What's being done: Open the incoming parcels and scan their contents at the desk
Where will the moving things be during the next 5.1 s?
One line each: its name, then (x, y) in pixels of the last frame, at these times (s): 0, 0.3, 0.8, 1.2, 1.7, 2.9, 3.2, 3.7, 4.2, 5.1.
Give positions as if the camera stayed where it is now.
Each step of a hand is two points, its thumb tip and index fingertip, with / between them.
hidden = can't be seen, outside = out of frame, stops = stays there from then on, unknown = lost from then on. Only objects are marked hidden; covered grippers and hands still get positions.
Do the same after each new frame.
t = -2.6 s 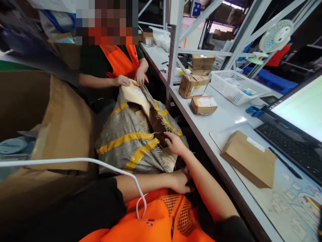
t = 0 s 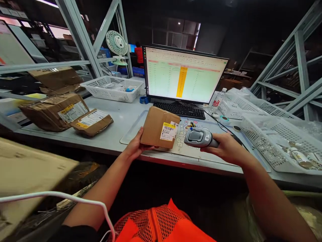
flat brown cardboard box: (160, 129) (160, 129) (150, 129) (147, 128) (146, 128) (143, 125) stops
gray barcode scanner: (201, 138) (192, 134) (208, 129) (206, 122) hidden (213, 134) stops
left hand: (143, 127)/(151, 129) (142, 127)/(153, 132) (139, 130)/(141, 132) (134, 129)/(133, 126) (133, 129)/(133, 126) (129, 127)/(129, 125) stops
right hand: (200, 148)/(202, 145) (191, 145)/(194, 143) (207, 134)/(211, 130) (202, 118)/(203, 116) (193, 117)/(192, 115) (187, 120)/(187, 114) (187, 120)/(187, 114) (187, 120)/(188, 114) (187, 120)/(188, 114) (188, 117)/(187, 113)

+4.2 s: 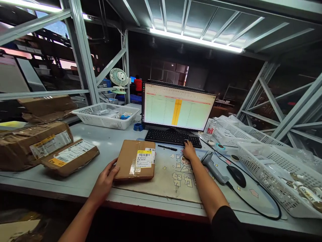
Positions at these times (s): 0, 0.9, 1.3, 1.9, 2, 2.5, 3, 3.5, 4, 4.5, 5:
flat brown cardboard box: (135, 160) (136, 161) (137, 161) (136, 161) (137, 161) (138, 168) (163, 181) (159, 181) (158, 181) (139, 167) (156, 169)
black and yellow utility knife: hidden hidden hidden hidden hidden (189, 161) (196, 167) (194, 189) (194, 205) (208, 201) (190, 188)
left hand: (120, 163)/(120, 159) (120, 163)/(121, 159) (120, 164)/(120, 160) (121, 164)/(121, 160) (120, 164)/(121, 160) (117, 161)/(124, 158) (150, 193)/(157, 172) (162, 165)/(162, 156) (162, 164)/(161, 161) (127, 171)/(122, 165) (150, 182)/(145, 157)
right hand: (184, 149)/(185, 142) (185, 146)/(183, 141) (178, 142)/(179, 138) (174, 137)/(178, 134) (174, 136)/(178, 134) (194, 168)/(193, 160) (194, 168)/(192, 165) (185, 184)/(183, 167) (185, 198)/(180, 177) (201, 194)/(200, 182) (182, 180)/(182, 167)

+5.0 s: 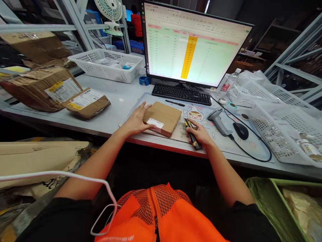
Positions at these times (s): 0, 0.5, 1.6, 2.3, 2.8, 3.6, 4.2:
flat brown cardboard box: (162, 118) (162, 119) (157, 118) (161, 120) (162, 126) (159, 122) (159, 124)
black and yellow utility knife: (192, 134) (187, 135) (157, 113) (207, 134) stops
left hand: (156, 127)/(151, 108) (156, 128)/(150, 111) (155, 129)/(155, 121) (161, 117)/(161, 105) (161, 119)/(162, 115) (154, 102)/(151, 103) (152, 124)/(159, 124)
right hand: (186, 129)/(187, 119) (179, 129)/(180, 119) (164, 115)/(159, 115) (177, 126)/(175, 120) (160, 137)/(161, 131) (170, 126)/(171, 134) (165, 130)/(160, 134)

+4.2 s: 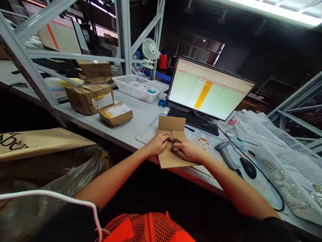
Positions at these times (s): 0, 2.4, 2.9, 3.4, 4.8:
gray barcode scanner: (226, 155) (226, 155) (222, 148) hidden (227, 153)
pale pink beauty product box: hidden hidden (167, 130) (184, 149) (179, 142)
right hand: (178, 150)/(173, 152) outside (216, 150)/(221, 148) unknown

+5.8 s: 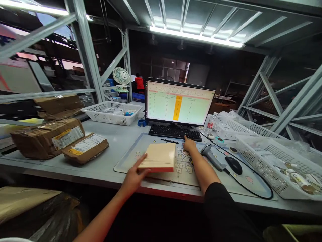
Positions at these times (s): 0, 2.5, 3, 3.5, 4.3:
gray barcode scanner: (212, 157) (212, 157) (212, 157) (208, 159) (199, 163)
small taped cardboard parcel: (86, 149) (86, 149) (86, 149) (89, 145) (160, 152)
right hand: (183, 143)/(186, 135) (181, 151)/(182, 143) (180, 151)/(180, 144) unknown

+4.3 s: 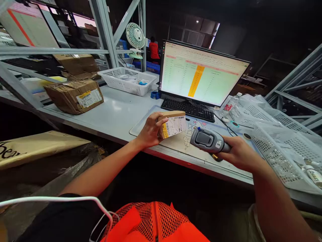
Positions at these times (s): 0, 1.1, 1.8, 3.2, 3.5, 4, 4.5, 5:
gray barcode scanner: (209, 141) (214, 131) hidden (216, 136) stops
black and yellow utility knife: (215, 157) (215, 157) (215, 157) (198, 143) (207, 143) (205, 139) (207, 146) (207, 146)
small taped cardboard parcel: (172, 124) (163, 132) (163, 131) (163, 136) (161, 144) (163, 141) (162, 141) (161, 137)
left hand: (165, 134)/(167, 120) (153, 117)/(159, 124) (152, 116)/(158, 124) (159, 143)/(150, 124) (158, 148)/(148, 131) (158, 149)/(149, 131) (161, 134)/(161, 131) (161, 122)/(157, 129)
right hand: (214, 151)/(213, 149) (212, 123)/(216, 119) (201, 118)/(201, 115) (193, 143)/(188, 137) (202, 142)/(200, 138) (203, 138)/(202, 134) (176, 148)/(175, 136) (173, 148)/(172, 139)

